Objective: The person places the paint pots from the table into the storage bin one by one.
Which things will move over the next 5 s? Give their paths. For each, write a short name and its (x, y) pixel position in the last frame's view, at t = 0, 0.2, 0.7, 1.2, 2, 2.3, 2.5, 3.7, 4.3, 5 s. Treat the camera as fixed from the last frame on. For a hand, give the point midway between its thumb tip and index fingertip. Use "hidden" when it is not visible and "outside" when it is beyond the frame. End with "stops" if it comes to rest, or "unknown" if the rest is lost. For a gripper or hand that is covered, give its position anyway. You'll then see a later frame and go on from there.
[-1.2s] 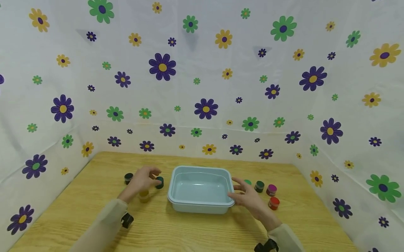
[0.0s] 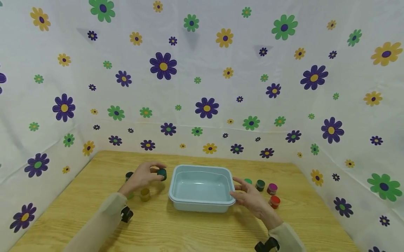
dark teal paint pot: (162, 174) (164, 170) (181, 166) (200, 172) (218, 180) (219, 181) (218, 183) stops
left hand: (167, 171) (170, 167) (186, 164) (204, 172) (221, 180) (221, 180) (220, 182) (217, 181) (211, 173) (184, 164)

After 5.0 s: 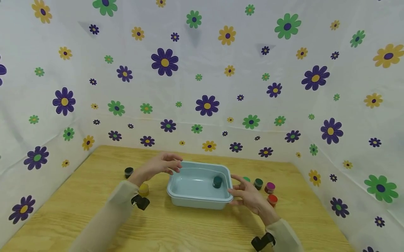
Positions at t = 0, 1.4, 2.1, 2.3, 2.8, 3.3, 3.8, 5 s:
mustard yellow paint pot: (144, 190) (144, 190) (147, 188) (151, 182) (160, 171) (169, 165) (182, 169) (206, 180)
left hand: (183, 161) (149, 186) (151, 187) (155, 182) (165, 171) (174, 164) (187, 168) (210, 178)

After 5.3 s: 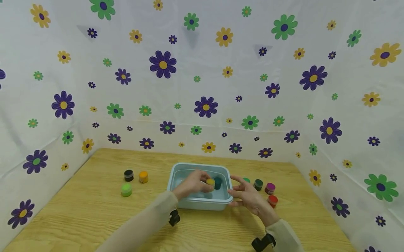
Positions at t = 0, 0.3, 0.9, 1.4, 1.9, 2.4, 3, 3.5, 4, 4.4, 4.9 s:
mustard yellow paint pot: (210, 184) (213, 186) (213, 191) (214, 191) stops
left hand: (214, 183) (216, 185) (216, 189) (216, 189) (217, 187) (216, 187) (215, 185) (216, 179) (206, 169) (192, 166) (177, 163)

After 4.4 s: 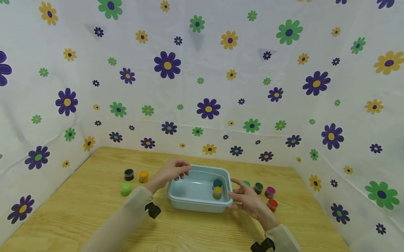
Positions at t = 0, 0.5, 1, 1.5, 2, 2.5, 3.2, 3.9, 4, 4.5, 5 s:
orange paint pot: (143, 176) (143, 176) (143, 176) (143, 176) (144, 176) (146, 177) (155, 169) (170, 165) (172, 165) (183, 167) (197, 173)
left hand: (193, 167) (178, 163) (164, 163) (153, 165) (151, 172) (152, 175) (161, 167) (175, 163) (176, 163) (188, 166) (201, 172)

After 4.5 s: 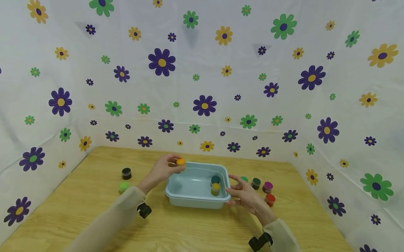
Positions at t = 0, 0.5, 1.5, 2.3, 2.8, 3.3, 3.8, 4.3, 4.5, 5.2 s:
orange paint pot: (181, 165) (194, 171) (203, 178) (202, 185) (203, 184) (206, 180) stops
left hand: (185, 163) (199, 169) (207, 177) (204, 185) (206, 183) (205, 179) (205, 180) (205, 173) (204, 171) (193, 161)

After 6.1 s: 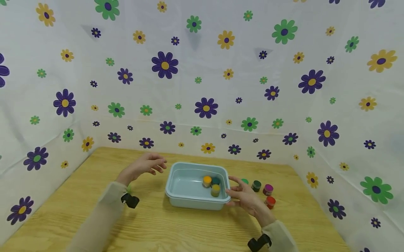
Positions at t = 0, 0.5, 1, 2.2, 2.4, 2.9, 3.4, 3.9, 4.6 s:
black paint pot: (128, 174) (128, 174) (128, 174) (128, 174) (128, 174) (134, 168) (145, 163) (158, 163) (177, 166)
left hand: (168, 160) (153, 159) (140, 161) (134, 172) (134, 172) (141, 164) (150, 159) (163, 158) (181, 163)

